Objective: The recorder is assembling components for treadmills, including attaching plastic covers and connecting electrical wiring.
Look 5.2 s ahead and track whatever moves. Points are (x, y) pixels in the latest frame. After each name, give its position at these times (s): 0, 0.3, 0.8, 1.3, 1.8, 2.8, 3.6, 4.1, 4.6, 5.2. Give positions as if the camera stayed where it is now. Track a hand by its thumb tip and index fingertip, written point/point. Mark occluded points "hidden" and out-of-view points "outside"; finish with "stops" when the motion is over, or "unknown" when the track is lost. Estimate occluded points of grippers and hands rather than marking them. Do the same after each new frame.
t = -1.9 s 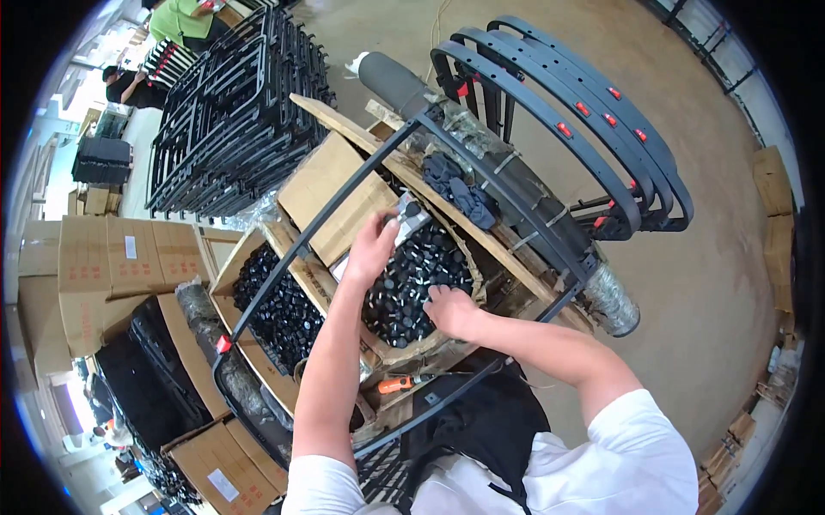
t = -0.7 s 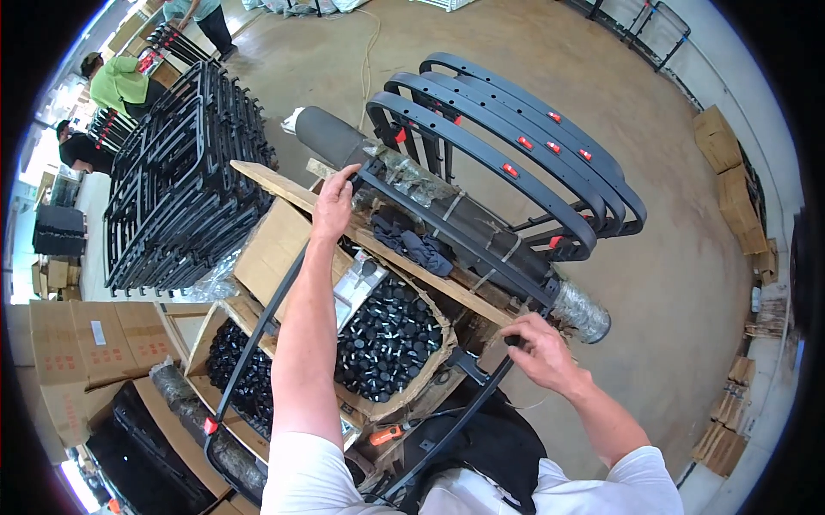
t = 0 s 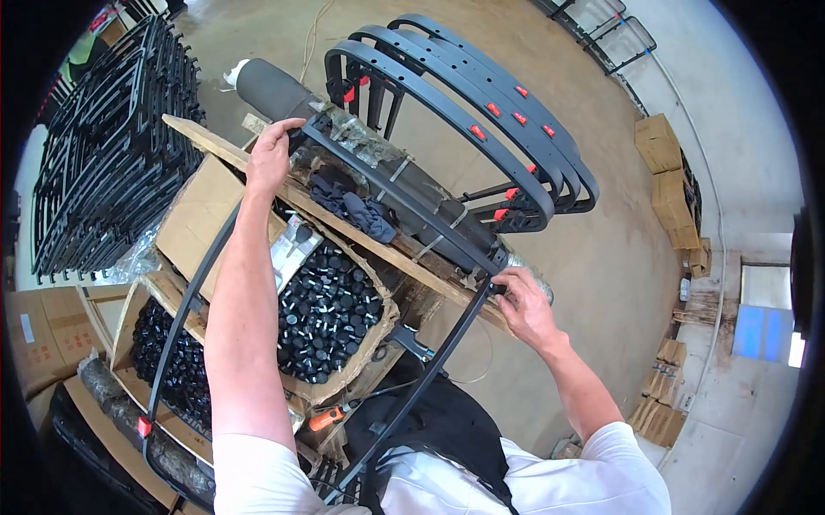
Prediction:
left hand: (288, 132)/(298, 122) (300, 132)/(303, 122) (300, 132)/(300, 123) (301, 133)/(301, 121) (301, 133)/(302, 121) (269, 137)/(245, 106) (263, 155)/(243, 143) unknown
right hand: (501, 301)/(497, 282) (498, 300)/(498, 281) (494, 285)/(506, 271) (503, 305)/(513, 292) (515, 295)/(517, 291) (489, 280)/(510, 289) (489, 272)/(508, 271) (493, 250)/(514, 247) (436, 324)/(457, 319) (270, 470)/(270, 445)

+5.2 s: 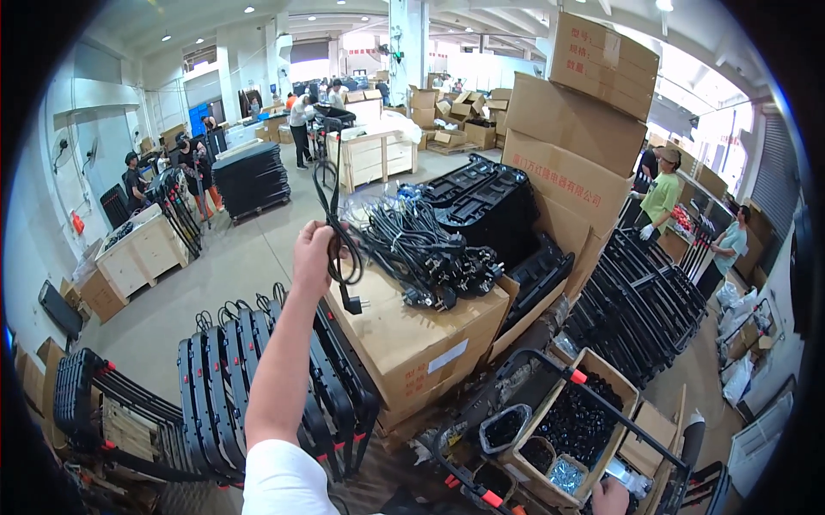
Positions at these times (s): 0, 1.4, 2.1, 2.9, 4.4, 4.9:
black power cord with plug: (338, 245) (586, 478) outside outside outside (427, 501)
left hand: (328, 230)/(334, 227) (583, 489)/(565, 507) outside outside (438, 474)/(445, 479) (437, 476)/(439, 484)
right hand: (596, 485)/(603, 486) (694, 391)/(690, 397) outside outside (435, 496)/(431, 505) (432, 497)/(425, 506)

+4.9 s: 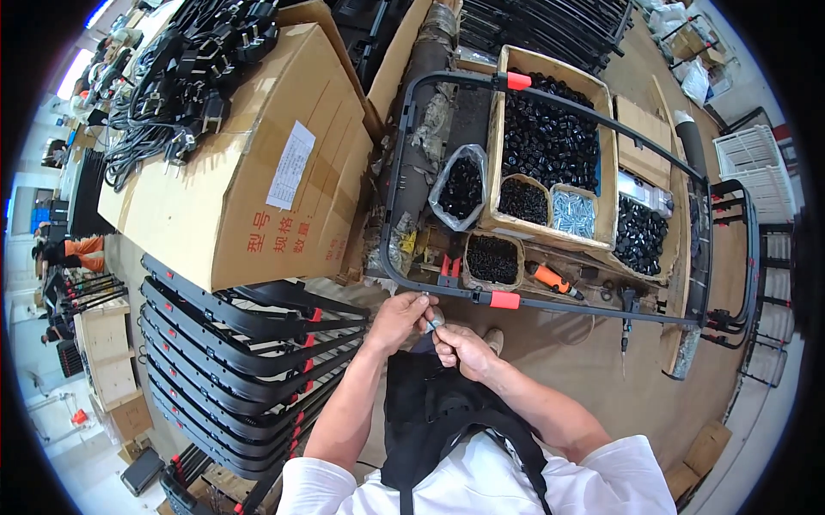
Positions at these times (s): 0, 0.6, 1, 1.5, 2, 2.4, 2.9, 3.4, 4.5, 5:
black power cord with plug: (436, 335) (426, 331) (422, 317) (421, 316) (429, 293) (420, 268) (421, 260) (428, 254) (430, 253) (433, 264)
small black cord clip: hidden hidden hidden hidden hidden hidden hidden hidden (465, 180) (460, 314)
left hand: (425, 299)/(435, 304) (424, 302)/(428, 309) (425, 354)/(425, 345) (415, 347)/(419, 362) (424, 317)/(432, 320) (423, 302)/(428, 303) (426, 297)/(430, 301) (431, 295)/(437, 298) (432, 292)/(437, 294) (427, 291)/(431, 293)
right hand: (438, 327)/(439, 342) (430, 326)/(432, 341) (427, 300)/(420, 312) (434, 272)/(448, 276) (488, 193)/(475, 196) (414, 218)/(416, 230) (417, 219)/(418, 220) (455, 194)/(462, 192) (465, 178)/(467, 177) (466, 313)/(461, 311)

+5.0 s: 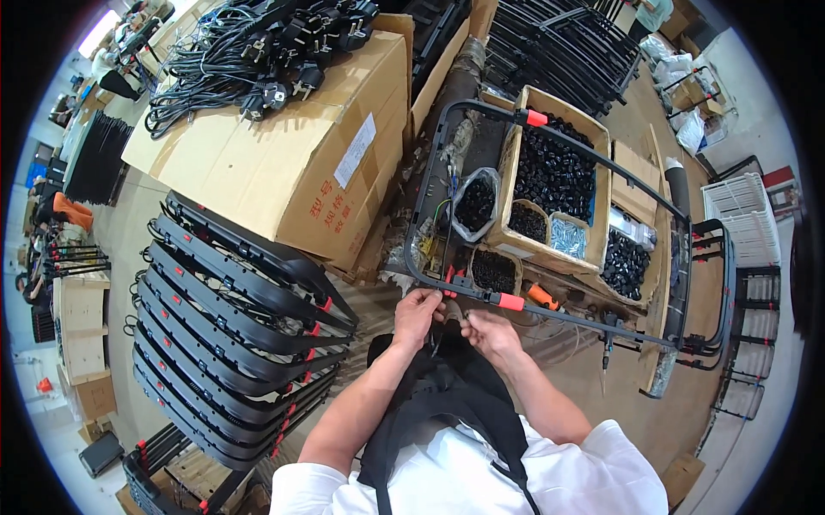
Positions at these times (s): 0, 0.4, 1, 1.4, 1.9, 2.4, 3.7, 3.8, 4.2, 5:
black power cord with plug: (445, 268) (444, 282) (417, 304) (411, 304) (410, 306) (419, 299) (438, 332) (440, 332) (437, 333) (432, 316)
red-handled pliers: (455, 274) (455, 274) hidden hidden hidden hidden (442, 334) (443, 334) (441, 336) (435, 321)
small black cord clip: (464, 317) (440, 300) (420, 294) (429, 294) (422, 296) (425, 297) (431, 305) (432, 305) (427, 302) (437, 290)
left hand: (437, 292)/(440, 295) (435, 292)/(439, 297) (424, 304)/(427, 297) (425, 301)/(430, 299) (425, 302)/(428, 306) (424, 305)/(425, 306) (430, 307)/(433, 314) (431, 307)/(432, 313) (423, 304)/(423, 306) (456, 255)/(438, 255)
right hand: (470, 315)/(465, 315) (443, 293)/(435, 290) (438, 296)/(428, 290) (440, 297)/(439, 288) (432, 302)/(431, 298) (439, 312)/(442, 299) (451, 358)/(460, 324) (451, 357)/(460, 323) (448, 360)/(460, 317) (430, 343)/(451, 304)

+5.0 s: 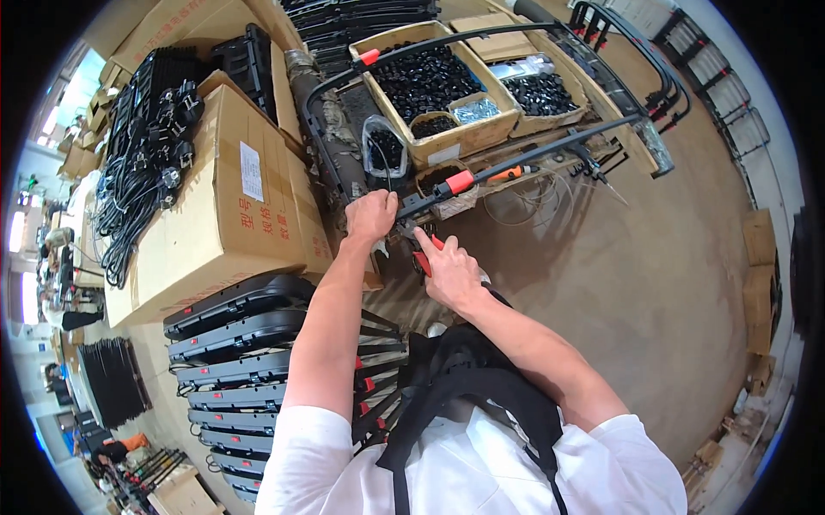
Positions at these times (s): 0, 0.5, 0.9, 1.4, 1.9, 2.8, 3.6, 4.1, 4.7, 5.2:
red-handled pliers: (421, 252) (411, 251) (427, 250) (435, 241) (425, 250) (418, 220) stops
black vented plastic cover: hidden hidden hidden hidden hidden (146, 81) (349, 141) (351, 150) stops
left hand: (396, 194)/(386, 207) (392, 190)/(385, 202) (394, 192)/(386, 206) (388, 198)/(382, 211) (333, 143)/(322, 135) (147, 100)/(144, 106) (357, 184)/(331, 189) (358, 193)/(336, 189) (477, 211)/(473, 205) (459, 204)/(453, 194)
right hand: (435, 273)/(422, 229) (422, 277)/(421, 227) (434, 280)/(420, 240) (434, 260)/(438, 249) (412, 251)/(418, 253) (535, 230)/(531, 230) (381, 176)/(384, 173) (384, 181)/(390, 172) (497, 182)/(493, 189) (509, 169)/(509, 172)

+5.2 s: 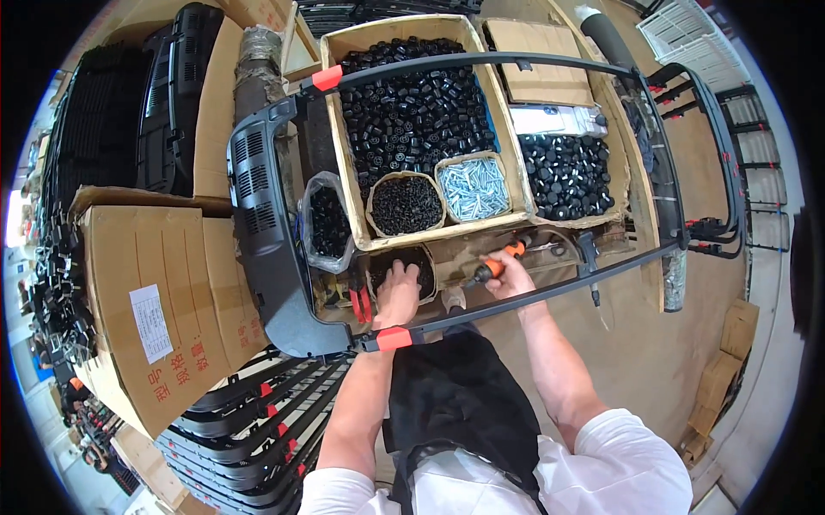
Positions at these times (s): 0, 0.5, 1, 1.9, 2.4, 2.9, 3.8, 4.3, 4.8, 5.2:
black vented plastic cover: (268, 238) (268, 238) (268, 238) (268, 238) (268, 238) (268, 238) (267, 233) (259, 256) (251, 257) (251, 257)
orange pneumatic screwdriver: (503, 259) (522, 328) (533, 409) (334, 423) (215, 345) (168, 292) (163, 241) (173, 253) (179, 252) (175, 291)
handful of small black screws: hidden (414, 271) (407, 275) (343, 343) (300, 295) (280, 275) hidden hidden (307, 319) (320, 326)
left hand: (415, 289)/(412, 273) (405, 261)/(411, 262) (394, 262)/(406, 258) (324, 325)/(344, 331) (276, 275)/(289, 271) (258, 256)/(272, 249) (264, 260)/(257, 249) (255, 277)/(264, 267) (293, 300)/(306, 289) (307, 307)/(322, 294)
right hand: (491, 253)/(490, 254) (509, 327)/(509, 306) (510, 400)/(522, 352) (366, 379)/(336, 326) (275, 323)/(258, 269) (231, 285)/(217, 231) (212, 244)/(203, 205) (217, 256)/(204, 228) (220, 252)/(211, 228) (225, 276)/(209, 233)

